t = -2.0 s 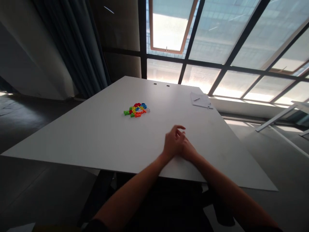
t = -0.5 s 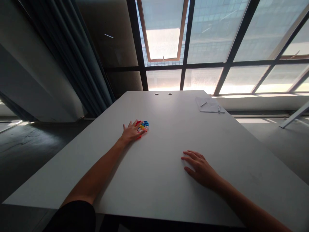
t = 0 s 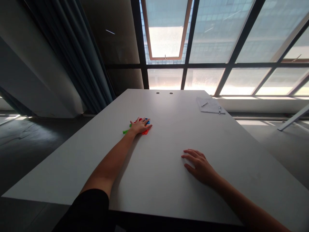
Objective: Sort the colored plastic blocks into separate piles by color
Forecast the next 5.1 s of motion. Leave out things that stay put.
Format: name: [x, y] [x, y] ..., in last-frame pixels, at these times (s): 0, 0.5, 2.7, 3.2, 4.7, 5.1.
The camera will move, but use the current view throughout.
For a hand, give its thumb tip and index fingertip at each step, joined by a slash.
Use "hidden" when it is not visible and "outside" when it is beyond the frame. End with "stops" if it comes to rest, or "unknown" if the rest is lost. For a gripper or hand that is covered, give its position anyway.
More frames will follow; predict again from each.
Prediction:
pile of colored plastic blocks: [141, 127] [139, 130] [120, 134] [130, 129] [169, 145] [140, 130]
left hand: [152, 125]/[150, 119] [147, 129]/[146, 121] [146, 130]/[145, 127] [148, 128]/[145, 118] [182, 152]/[181, 139] [152, 129]/[150, 123]

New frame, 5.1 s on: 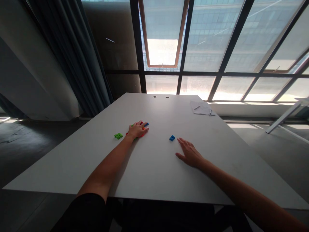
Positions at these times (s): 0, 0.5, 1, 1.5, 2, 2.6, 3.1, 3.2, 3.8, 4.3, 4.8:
pile of colored plastic blocks: [138, 129] [130, 128] [135, 129] [135, 129] [135, 129] [134, 129] [133, 129] [134, 128] [138, 127] [163, 139] [166, 149]
blue plastic block: [172, 138] [149, 127] [150, 126] [150, 126] [150, 126] [150, 126] [150, 126] [150, 126] [150, 126] [172, 132] [172, 132]
blue plastic block: hidden hidden hidden hidden hidden hidden hidden hidden hidden [172, 139] [176, 146]
left hand: [149, 129]/[148, 123] [149, 124]/[149, 120] [164, 138]/[159, 131] [168, 151]/[168, 137] [168, 151]/[168, 137] [142, 130]/[134, 121] [143, 128]/[134, 121] [142, 126]/[135, 118] [148, 129]/[147, 123] [170, 150]/[173, 138] [169, 140]/[171, 134]
right hand: [176, 154]/[177, 140] [155, 141]/[155, 130] [180, 141]/[184, 132] unknown

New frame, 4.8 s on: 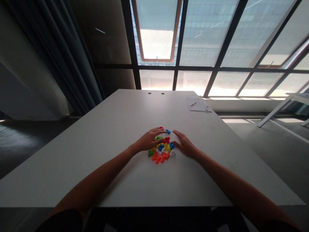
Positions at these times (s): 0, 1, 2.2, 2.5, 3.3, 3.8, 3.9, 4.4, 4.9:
blue plastic block: [168, 131] [181, 118] stops
blue plastic block: [172, 146] [173, 145] [185, 126] [183, 123] [183, 120] stops
red plastic block: [167, 139] [167, 139] [167, 139] [167, 139] [167, 139] [167, 139] [167, 139] [168, 139] [172, 127]
left hand: [164, 140]/[166, 134] [148, 135]/[148, 135] stops
right hand: [173, 142]/[171, 131] [182, 119]/[183, 115] [187, 126]/[187, 125] [186, 126]/[184, 124] [186, 125]/[186, 119] [187, 125]/[185, 117] [186, 125]/[184, 118] [168, 138]/[166, 138] [173, 126]/[171, 126]

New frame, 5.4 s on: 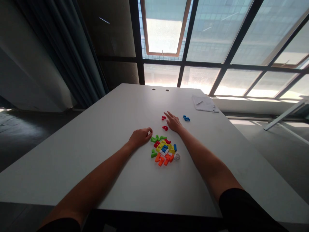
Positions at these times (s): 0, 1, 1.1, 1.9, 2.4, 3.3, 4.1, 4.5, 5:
red plastic block: [165, 128] [166, 119] stops
red plastic block: [168, 142] [168, 142] [168, 142] [168, 142] [168, 142] [167, 135] [164, 124] [161, 120] [161, 118]
left hand: [151, 134]/[151, 134] [152, 134]/[151, 133] [152, 134]/[151, 133] [151, 134]/[151, 133] [162, 143]/[166, 135] [164, 139]/[165, 138] [165, 127]/[165, 126] [161, 122]/[162, 121] [161, 119]/[161, 119]
right hand: [168, 120]/[164, 114] [168, 124]/[165, 117] [168, 123]/[166, 116] [166, 128]/[164, 128] [171, 135]/[168, 129] [169, 135]/[167, 134] [165, 128]/[165, 120] [171, 123]/[167, 121] [170, 124]/[166, 123]

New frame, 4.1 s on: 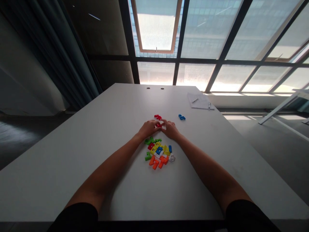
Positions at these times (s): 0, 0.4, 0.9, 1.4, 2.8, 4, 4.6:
red plastic block: [158, 124] [155, 121] [155, 118] [154, 117] [154, 117] [155, 119] [155, 119]
left hand: [160, 128]/[160, 127] [156, 122]/[157, 121] [156, 120]/[156, 119] [154, 117]/[154, 117] [156, 121]/[157, 116] [151, 124]/[152, 118] [153, 123]/[154, 116]
right hand: [160, 128]/[160, 121] [166, 124]/[162, 122] [165, 125]/[161, 123] [165, 125]/[161, 123] [161, 123]/[158, 117] stops

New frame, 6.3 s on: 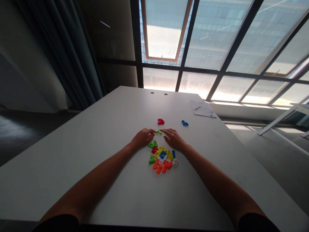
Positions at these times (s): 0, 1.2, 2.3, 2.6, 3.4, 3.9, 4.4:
green plastic block: [155, 142] [158, 134] stops
green plastic block: [151, 145] [151, 145] [151, 145] [159, 136] [160, 134] stops
right hand: [164, 137]/[158, 131] [165, 136]/[163, 133] [155, 147]/[153, 148] [162, 138]/[159, 138] [167, 136]/[161, 132] stops

